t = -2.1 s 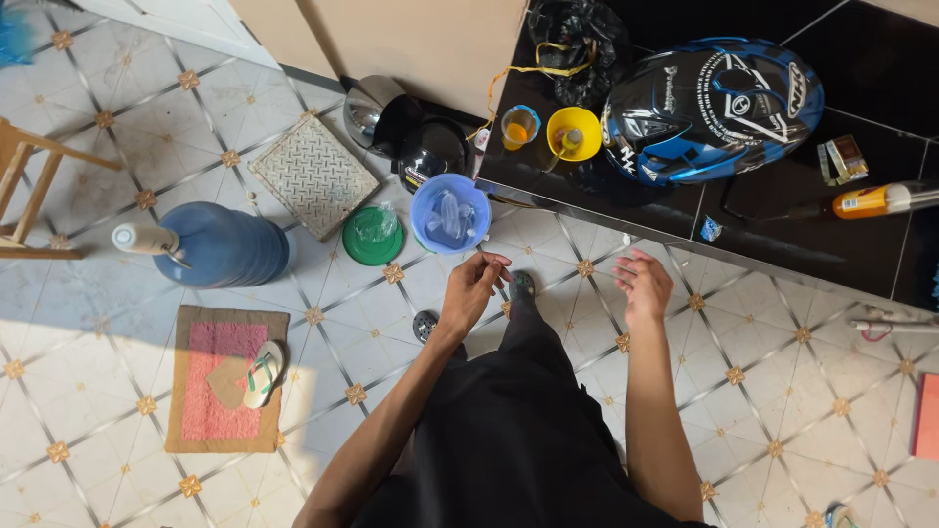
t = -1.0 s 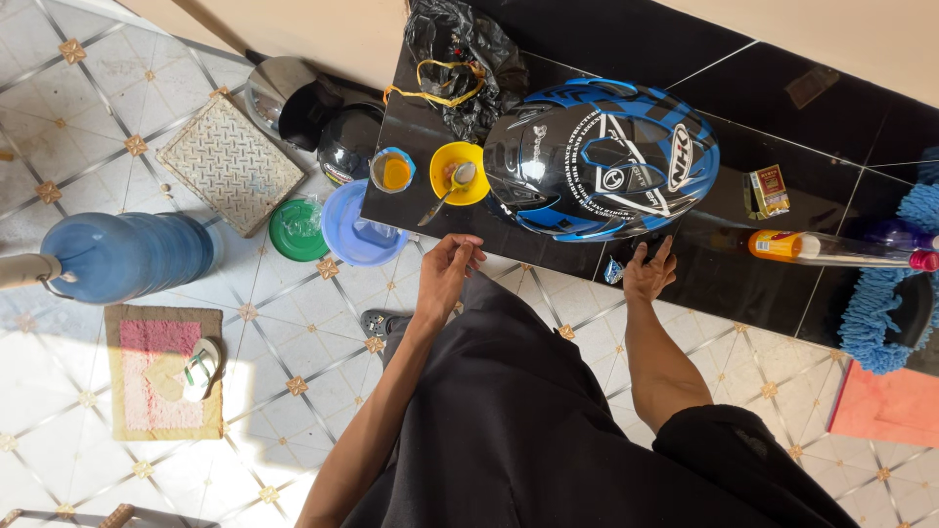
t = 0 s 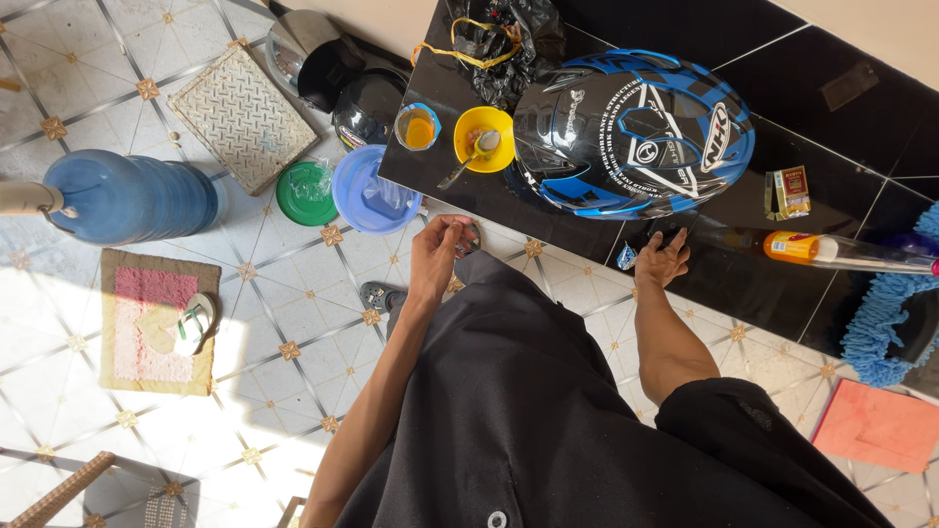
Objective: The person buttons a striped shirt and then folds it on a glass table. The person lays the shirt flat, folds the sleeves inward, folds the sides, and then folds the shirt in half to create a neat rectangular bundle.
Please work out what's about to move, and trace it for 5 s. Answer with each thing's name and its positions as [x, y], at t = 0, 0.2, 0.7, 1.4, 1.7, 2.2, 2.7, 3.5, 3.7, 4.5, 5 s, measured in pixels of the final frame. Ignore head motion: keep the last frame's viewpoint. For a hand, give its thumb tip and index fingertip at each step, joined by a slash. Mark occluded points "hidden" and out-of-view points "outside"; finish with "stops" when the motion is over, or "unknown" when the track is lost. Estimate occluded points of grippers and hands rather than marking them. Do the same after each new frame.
left hand: [456, 223]/[470, 223] [454, 225]/[467, 224] [443, 223]/[456, 222] [434, 228]/[446, 227] [416, 234]/[429, 231] [366, 265]/[378, 256] [256, 357]/[266, 343] outside outside outside outside
right hand: [658, 233]/[688, 229] [657, 232]/[688, 228] [641, 237]/[679, 236] [570, 241]/[577, 239] [510, 226]/[512, 224] [403, 237]/[408, 233] [248, 324]/[251, 321] outside outside outside outside

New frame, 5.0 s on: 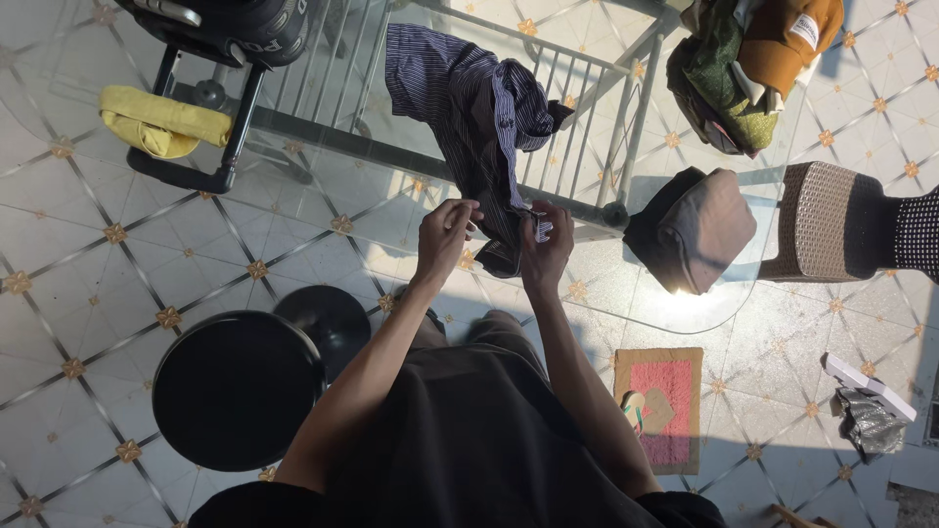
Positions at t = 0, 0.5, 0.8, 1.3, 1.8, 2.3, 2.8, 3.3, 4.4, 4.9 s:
left hand: [467, 206]/[477, 207] [498, 173]/[492, 168] [504, 173]/[494, 169] [509, 149]/[502, 147] [480, 145]/[477, 146] [474, 143]/[474, 147] [465, 139]/[465, 143] [468, 139]/[468, 144] stops
right hand: [525, 214]/[535, 205] [515, 173]/[514, 168] [520, 168]/[518, 166] [525, 156]/[520, 152] [508, 145]/[503, 146] [488, 143]/[490, 145] [477, 147]/[475, 146] [480, 147]/[478, 147] [470, 144]/[469, 127] [472, 145]/[477, 129]

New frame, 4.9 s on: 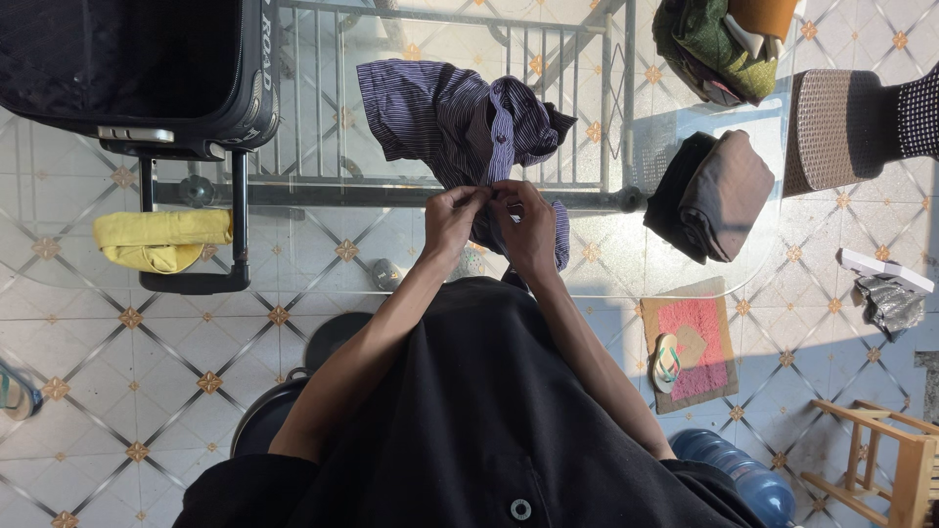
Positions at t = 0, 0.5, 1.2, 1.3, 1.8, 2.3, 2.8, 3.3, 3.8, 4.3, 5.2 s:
left hand: [486, 193]/[491, 190] [483, 191]/[488, 194] [488, 194]/[489, 200] [487, 195]/[487, 200] [483, 195]/[490, 200] [485, 193]/[487, 201] [503, 197]/[495, 191] [490, 199]/[489, 200] [476, 171]/[477, 172] [454, 184]/[457, 185] [483, 217]/[484, 208]
right hand: [494, 202]/[496, 185] [490, 203]/[495, 195] [495, 206]/[504, 202] [494, 208]/[501, 203] [493, 203]/[499, 201] [498, 198]/[499, 197] [512, 197]/[503, 203] [509, 202]/[504, 210] [489, 219]/[498, 200] [516, 191]/[501, 192] [497, 215]/[498, 211]

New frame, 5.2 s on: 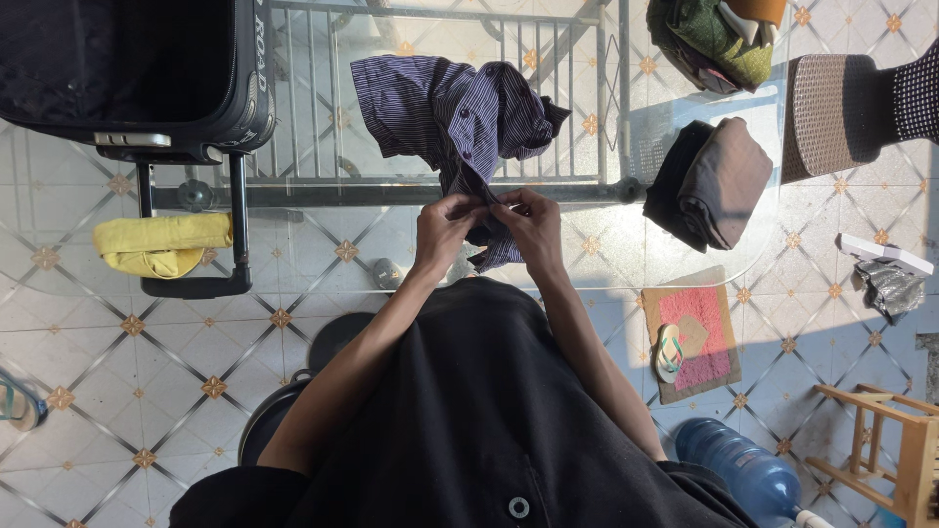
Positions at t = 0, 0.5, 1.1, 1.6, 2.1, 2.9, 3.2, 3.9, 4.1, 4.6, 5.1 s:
purple striped shirt: [467, 126] [465, 126] [455, 140] [460, 167] stops
left hand: [483, 212]/[484, 203] [471, 210]/[475, 203] [484, 238]/[487, 251] [591, 335]/[585, 348] outside outside outside outside outside outside outside
right hand: [496, 210]/[498, 205] [484, 210]/[483, 206] [532, 246]/[526, 239] [627, 362]/[620, 350] outside outside outside outside outside outside outside

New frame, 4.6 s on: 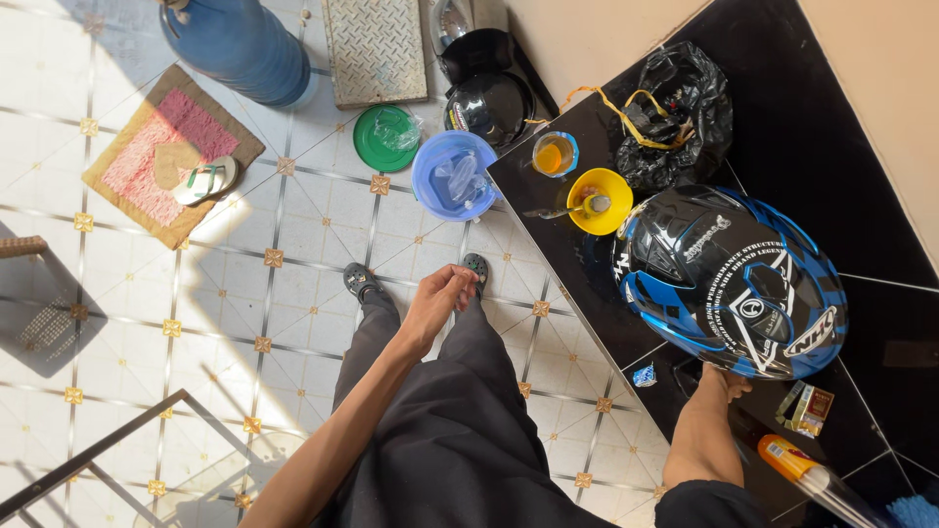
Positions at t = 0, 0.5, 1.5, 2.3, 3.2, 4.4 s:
left hand: [465, 272]/[477, 283] [462, 276]/[474, 287] [473, 277]/[486, 287] [465, 283]/[477, 290] [246, 315]/[261, 313] outside
right hand: [697, 357]/[733, 379] [747, 410]/[749, 386] [741, 392]/[746, 382] [689, 367]/[716, 380] [355, 257]/[369, 228] outside

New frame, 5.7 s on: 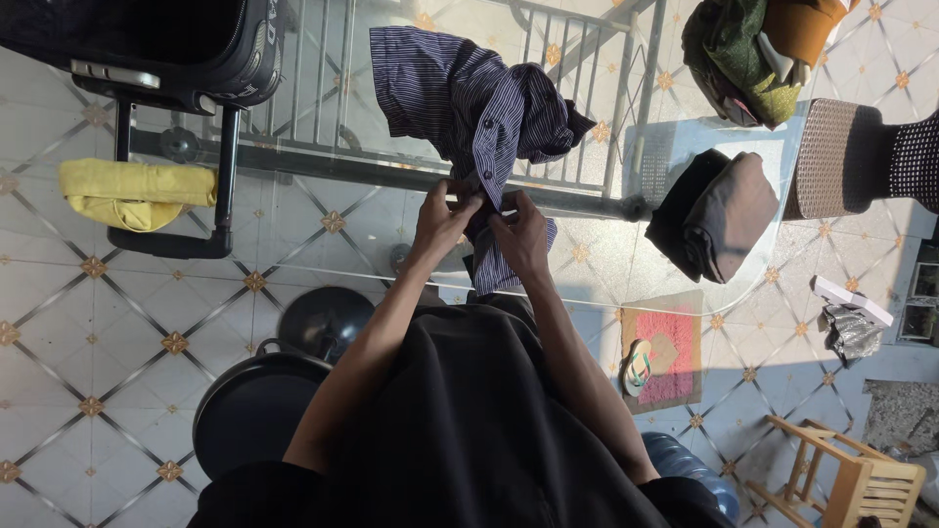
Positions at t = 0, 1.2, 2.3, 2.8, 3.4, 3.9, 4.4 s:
purple striped shirt: [481, 117] [487, 125] [479, 112] [471, 117] [468, 123] [479, 124] [510, 118]
left hand: [480, 201]/[464, 187] [493, 212]/[491, 208] [475, 202]/[474, 192] [476, 208]/[475, 200] [469, 210]/[471, 201] [483, 225]/[483, 214] [512, 218]/[510, 211]
right hand: [491, 214]/[502, 201] [524, 206]/[518, 204] [492, 205]/[486, 203] [502, 206]/[499, 203] [487, 212]/[483, 210] [496, 231]/[495, 224] [525, 231]/[526, 218]

